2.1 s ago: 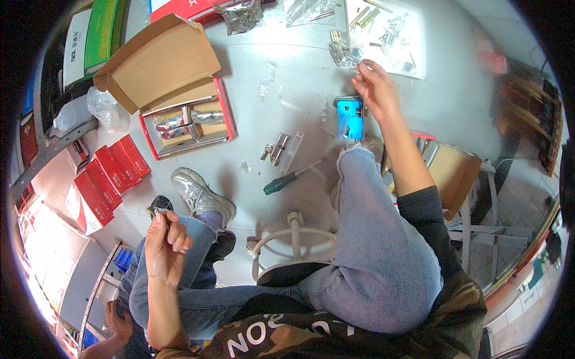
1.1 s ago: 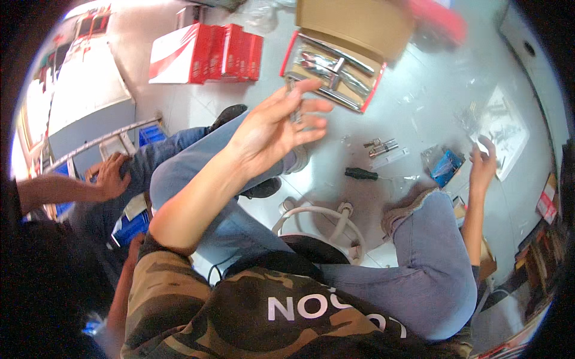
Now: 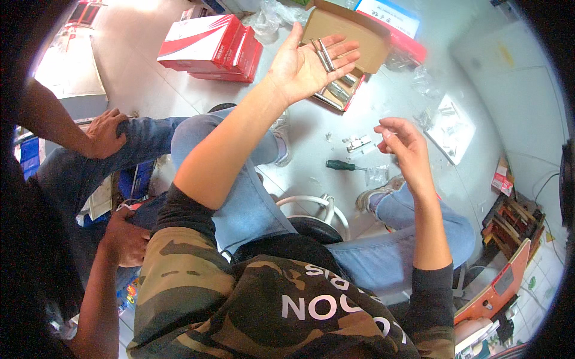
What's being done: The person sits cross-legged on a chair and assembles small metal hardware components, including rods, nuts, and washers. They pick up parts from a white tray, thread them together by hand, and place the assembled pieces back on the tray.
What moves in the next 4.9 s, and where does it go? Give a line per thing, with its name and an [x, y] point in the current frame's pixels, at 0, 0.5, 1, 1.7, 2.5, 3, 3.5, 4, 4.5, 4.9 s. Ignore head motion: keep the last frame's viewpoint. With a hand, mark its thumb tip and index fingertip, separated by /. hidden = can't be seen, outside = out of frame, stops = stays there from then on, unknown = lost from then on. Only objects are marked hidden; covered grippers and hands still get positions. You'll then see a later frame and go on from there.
silver threaded sleeve rod: [326, 55] [380, 99] [393, 105] [393, 101] [388, 94] [411, 89] [412, 91] [394, 94] [383, 87] [392, 103]
darker metal sleeve rod: [320, 57] [371, 97] [365, 103] [366, 87] [367, 91] [353, 109] [352, 109] [370, 89] [362, 86] [366, 95]
left hand: [301, 28]/[341, 38] [385, 111]/[400, 100] [386, 103]/[387, 114] [386, 100]/[380, 101] [382, 96]/[387, 107] [371, 94]/[377, 105] [371, 101]/[377, 108] [389, 105]/[384, 103] [381, 98]/[376, 98] [384, 115]/[379, 111]
right hand: [386, 132]/[382, 123] [405, 98]/[400, 87] [405, 97]/[405, 98] [408, 93]/[404, 100] [382, 115]/[398, 77] [398, 105]/[422, 72] [398, 105]/[424, 72] [381, 115]/[401, 78] [391, 105]/[395, 85] [405, 93]/[399, 95]

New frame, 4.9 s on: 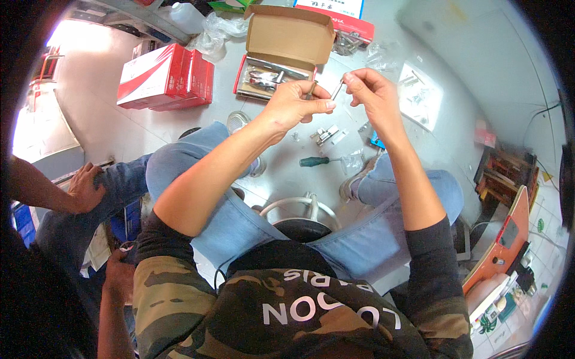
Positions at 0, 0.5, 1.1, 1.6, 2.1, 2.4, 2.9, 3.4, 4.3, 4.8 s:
silver threaded sleeve rod: [338, 90] [336, 93] [336, 75] [334, 78] [330, 80] [329, 81] [330, 82] [328, 85] [334, 115] [331, 117]
darker metal sleeve rod: [311, 90] [311, 91] [301, 80] [300, 79] [300, 78] [299, 77] [300, 78] [302, 79] [326, 109] [322, 112]
thin long screw: hidden hidden [356, 72] [351, 73] [348, 77] [349, 77] [349, 79] [348, 84] hidden hidden
left hand: [333, 104]/[328, 101] [333, 106]/[328, 104] [317, 82]/[325, 86] [315, 77]/[321, 84] [314, 77]/[319, 90] [315, 78]/[318, 91] [315, 80]/[318, 92] [316, 84]/[319, 94] [333, 117]/[339, 110] [328, 122]/[338, 109]
right hand: [348, 76]/[344, 79] [345, 80]/[341, 84] [360, 70]/[353, 71] [355, 73]/[348, 73] [350, 77]/[344, 74] [348, 79]/[343, 76] [346, 78]/[343, 77] [346, 79]/[339, 83] [334, 102]/[338, 103] [328, 107]/[331, 107]

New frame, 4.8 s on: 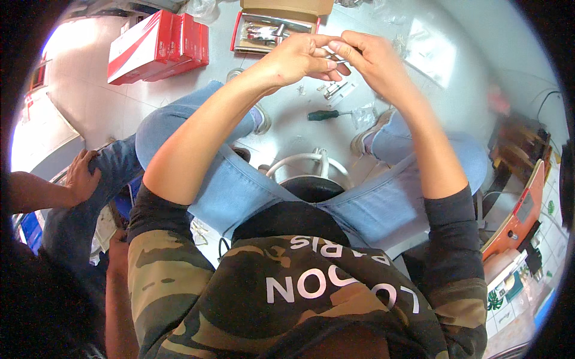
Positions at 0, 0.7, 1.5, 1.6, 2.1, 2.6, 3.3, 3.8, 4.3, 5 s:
silver threaded sleeve rod: [340, 61] [347, 76] [348, 62] [345, 62] [343, 63] [343, 60] [341, 59] [327, 17] [340, 24] [341, 28]
darker metal sleeve rod: [330, 56] [338, 69] [337, 57] [335, 56] [334, 58] [333, 56] [330, 58] [318, 21] [330, 29] [330, 29]
left hand: [337, 66]/[347, 53] [341, 78]/[352, 61] [347, 69]/[350, 52] [347, 67]/[348, 49] [345, 63]/[352, 50] [346, 64]/[355, 50] [341, 57]/[352, 47] [325, 11]/[333, 4] [338, 17]/[346, 16] [337, 20]/[342, 17]
right hand: [335, 49]/[339, 51] [347, 65]/[347, 59] [356, 49]/[358, 58] [352, 53]/[357, 58] [351, 53]/[352, 55] [358, 48]/[353, 55] [359, 44]/[356, 47] [335, 64]/[332, 43] [355, 41]/[340, 47] [357, 39]/[345, 49]

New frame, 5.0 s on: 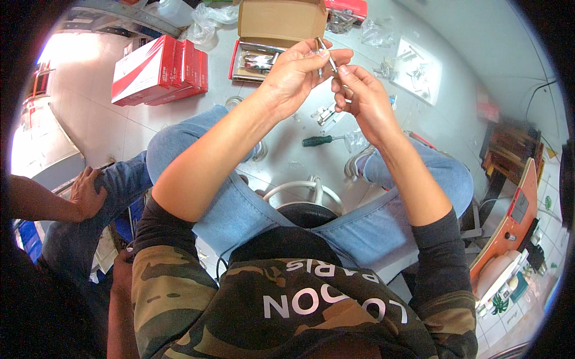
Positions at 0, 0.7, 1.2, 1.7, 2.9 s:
silver threaded sleeve rod: [330, 57] [350, 82] [362, 98] [366, 103] [371, 109]
darker metal sleeve rod: [320, 59] [335, 81] [344, 94] [359, 95] [363, 100]
left hand: [326, 50]/[330, 47] [345, 82]/[343, 72] [358, 97]/[361, 94] [365, 104]/[367, 103] [366, 108]/[367, 107]
right hand: [345, 67]/[334, 77] [348, 64]/[347, 69] [370, 90]/[373, 96] [381, 99]/[377, 108] [379, 106]/[375, 114]

